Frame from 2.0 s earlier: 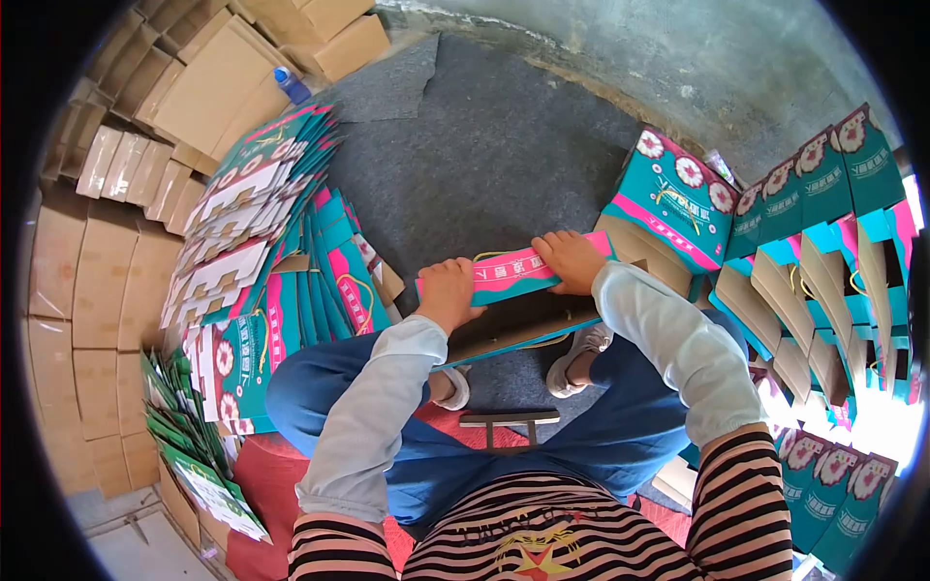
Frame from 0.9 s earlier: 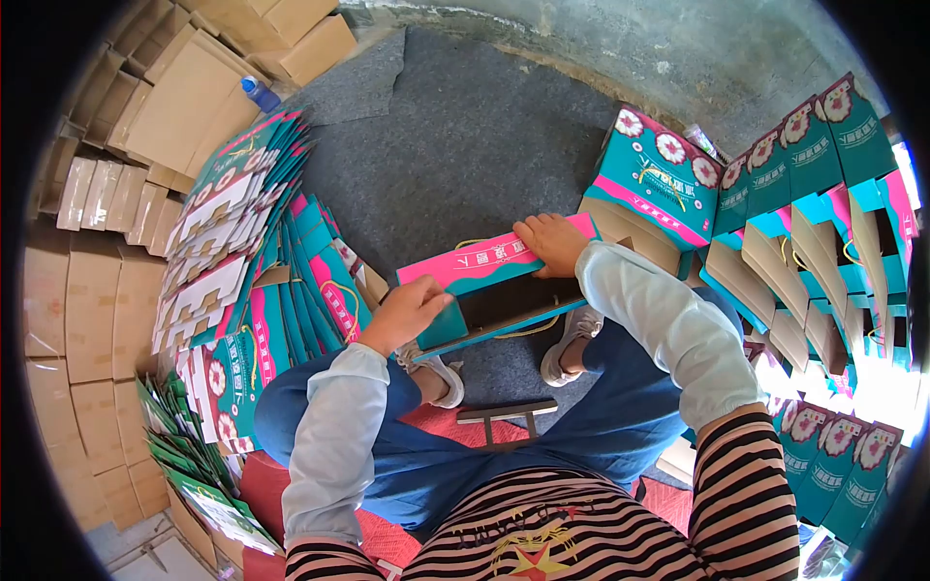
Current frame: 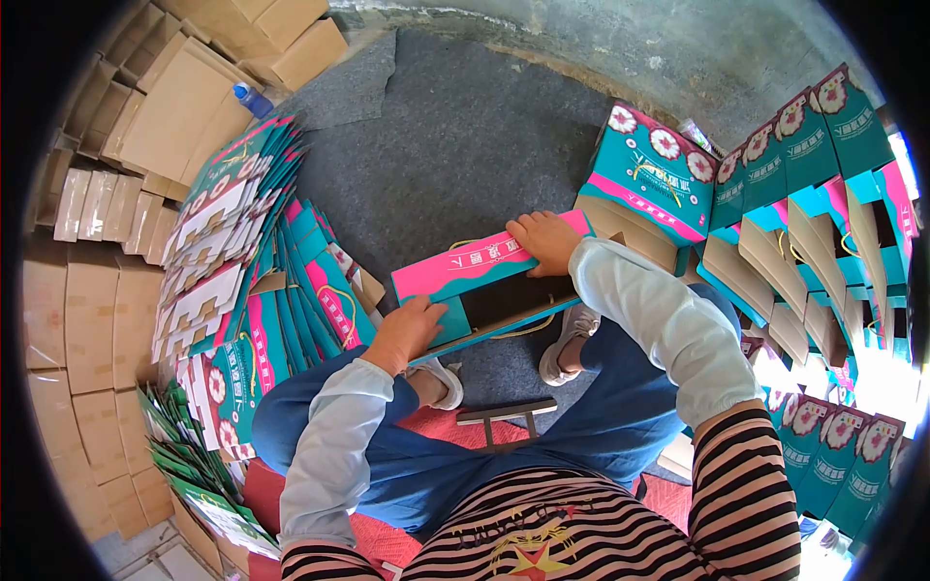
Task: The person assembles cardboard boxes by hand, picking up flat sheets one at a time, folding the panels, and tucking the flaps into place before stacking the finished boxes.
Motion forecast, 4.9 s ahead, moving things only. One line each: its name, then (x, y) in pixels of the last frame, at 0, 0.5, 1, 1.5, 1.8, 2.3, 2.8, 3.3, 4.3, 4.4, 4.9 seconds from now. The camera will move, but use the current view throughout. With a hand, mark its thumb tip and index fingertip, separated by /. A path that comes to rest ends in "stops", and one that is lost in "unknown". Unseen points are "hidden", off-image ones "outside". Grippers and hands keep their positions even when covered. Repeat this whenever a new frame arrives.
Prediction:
teal and pink cardboard gift box: (494, 286) (505, 276) (498, 277) (499, 281) (501, 279) (502, 278) (499, 280) (499, 283) (495, 270) (495, 260) (590, 163)
left hand: (437, 330)/(444, 307) (437, 320)/(432, 306) (439, 320)/(435, 303) (437, 319)/(436, 302) (440, 320)/(437, 303) (433, 308)/(415, 292) (432, 304)/(399, 285) (432, 305)/(400, 291) (426, 293)/(401, 271) (423, 283)/(398, 258) (509, 188)/(482, 152)
right hand: (533, 272)/(513, 228) (607, 221)/(622, 216) (565, 275)/(573, 267) (562, 286)/(567, 275) (568, 257)/(572, 248) (657, 212)/(660, 212) (583, 260)/(581, 227) (580, 270)/(581, 220) (579, 263)/(584, 213) (584, 255)/(590, 199) (674, 216)/(706, 182)

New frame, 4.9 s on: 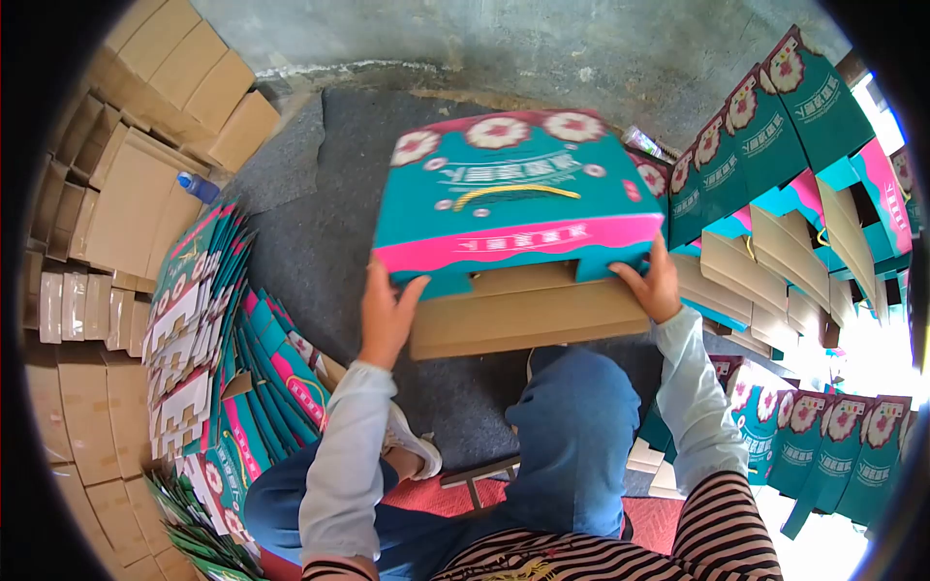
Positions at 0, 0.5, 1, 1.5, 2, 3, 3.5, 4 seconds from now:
teal and pink cardboard gift box: (519, 218) (607, 189) (616, 179) stops
left hand: (424, 279)/(391, 245) (533, 208)/(516, 177) (535, 224)/(521, 191) (333, 426)/(331, 397) (222, 420)/(219, 418) (196, 311)/(197, 309) (179, 317)/(174, 308) (111, 360)/(107, 346)
right hand: (614, 265)/(647, 219) (655, 261)/(679, 251) (639, 295)/(653, 278) (720, 277)/(715, 254) outside/(296, 516) (403, 320)/(388, 273) (495, 285)/(485, 253) (536, 310)/(545, 295)

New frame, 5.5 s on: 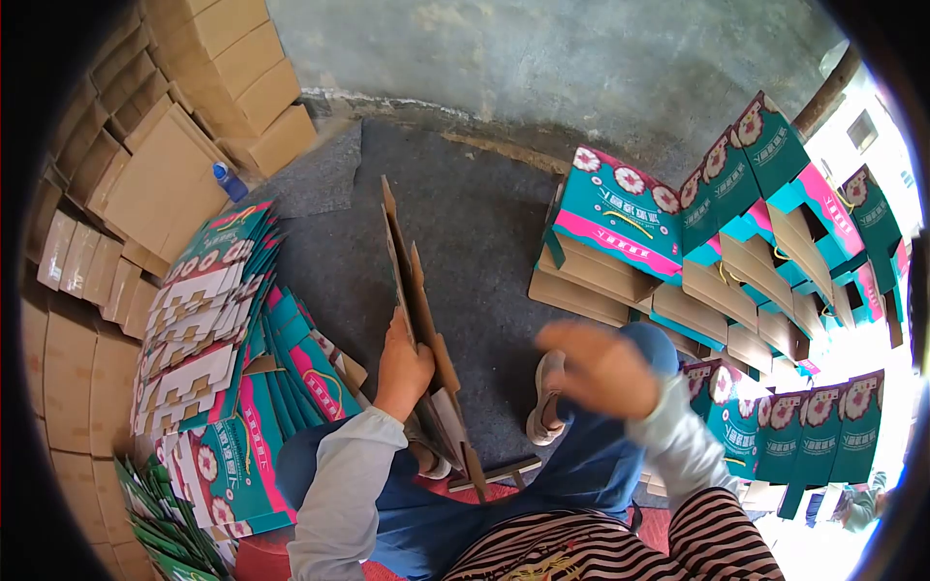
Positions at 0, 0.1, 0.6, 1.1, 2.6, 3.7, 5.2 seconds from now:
teal and pink cardboard gift box: (421, 327) (418, 328) (422, 311) (421, 310) (486, 321) (482, 369) (446, 302)
left hand: (420, 343)/(405, 305) (421, 351)/(409, 317) (433, 367)/(418, 338) (440, 365)/(422, 336) (448, 403)/(439, 341) (419, 340)/(422, 323) (428, 344)/(414, 291)
right hand: (553, 381)/(548, 339) (622, 283)/(631, 255) (480, 305)/(491, 292) (424, 311)/(439, 314) (513, 247)/(516, 253) (518, 286)/(517, 271) (489, 280)/(500, 279)

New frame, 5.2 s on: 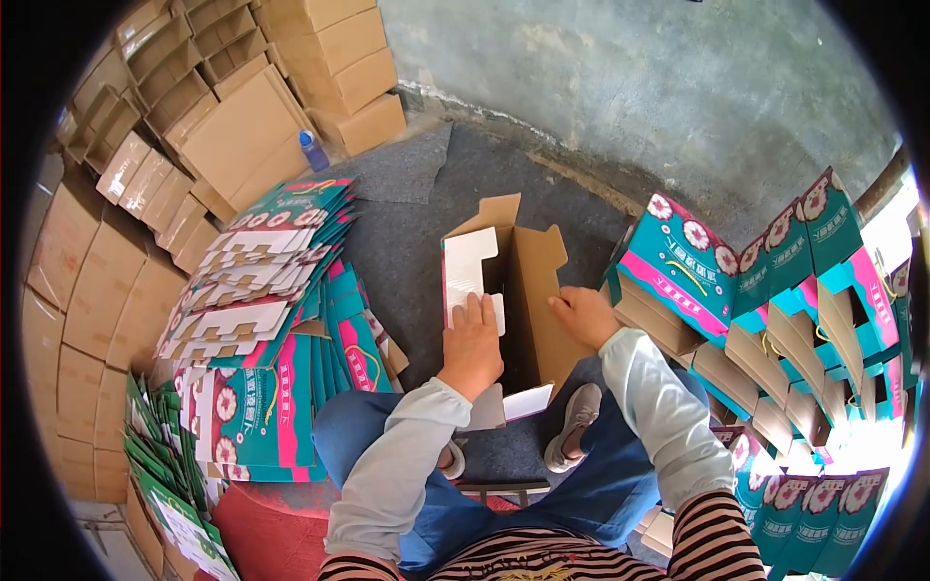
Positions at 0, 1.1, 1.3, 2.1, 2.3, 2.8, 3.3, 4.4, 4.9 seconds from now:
teal and pink cardboard gift box: (506, 312) (512, 331) (514, 333) (504, 340) (515, 340) (516, 357) (515, 351) (502, 359) (502, 360)
left hand: (481, 346)/(481, 295) (506, 369)/(483, 344) (516, 400)/(488, 361) (553, 442)/(528, 404) (548, 441)/(534, 410) (506, 434)/(502, 414) (515, 434)/(500, 417) (509, 415)/(485, 389) (510, 415)/(494, 398)
right hand: (551, 301)/(561, 303) (531, 404)/(531, 372) (530, 395)/(532, 364) (501, 277)/(509, 246) (518, 277)/(530, 244) (587, 308)/(610, 291) (596, 294)/(609, 287) (594, 327)/(593, 299) (592, 325)/(593, 311)

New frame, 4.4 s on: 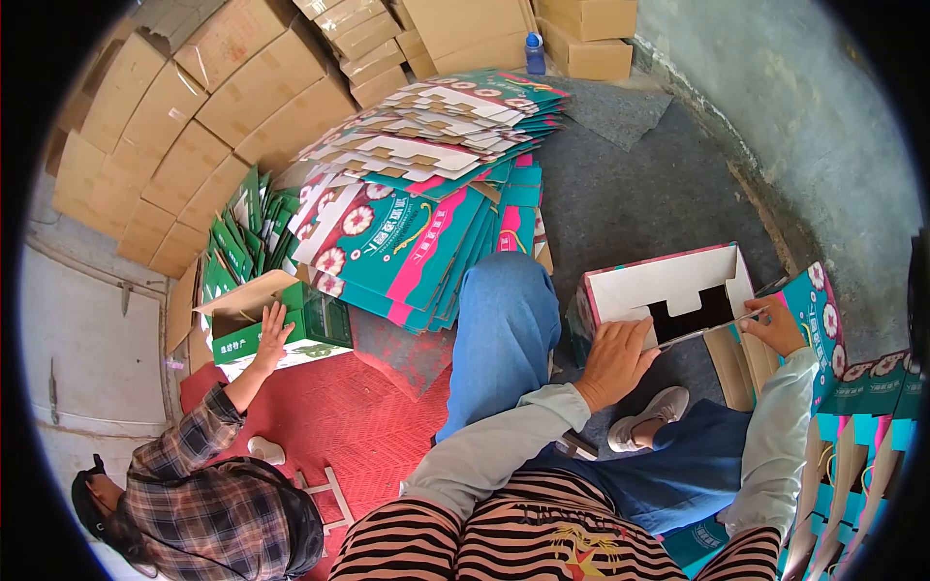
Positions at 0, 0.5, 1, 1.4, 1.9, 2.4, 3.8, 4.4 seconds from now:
right hand: (743, 327)/(750, 305) (745, 322)/(747, 314) (745, 313)/(749, 312) (748, 305)/(747, 307) stops

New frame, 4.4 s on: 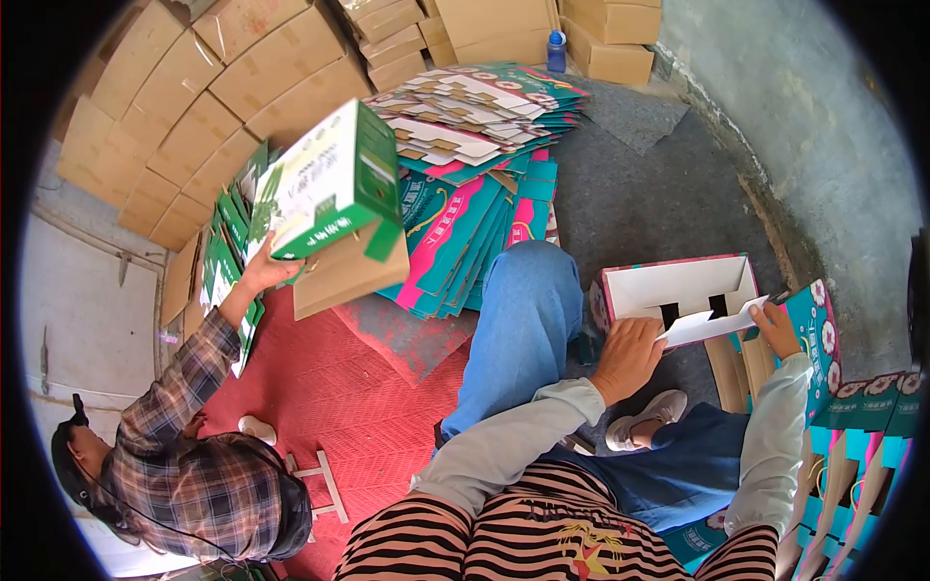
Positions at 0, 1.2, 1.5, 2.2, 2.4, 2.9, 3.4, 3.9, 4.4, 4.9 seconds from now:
teal and pink cardboard gift box: (677, 302) (702, 296) (701, 290) (696, 294) (692, 294) (695, 294) (675, 302) (703, 236) (680, 293) (675, 316)
left hand: (662, 343)/(660, 323) (667, 332)/(660, 289) (668, 337)/(674, 295) (666, 352)/(667, 311) (666, 354)/(665, 314) (671, 352)/(673, 316) (588, 267)/(589, 294) (613, 260)/(613, 234) (567, 272)/(579, 270) (607, 274)/(604, 264)
right hand: (754, 309)/(754, 311) (743, 309)/(753, 296) (730, 314)/(748, 273) (710, 347)/(716, 300) (709, 347)/(713, 304) (714, 338)/(722, 308) (762, 279)/(745, 292) (798, 282)/(767, 283) (742, 333)/(733, 326) (732, 325)/(729, 334)

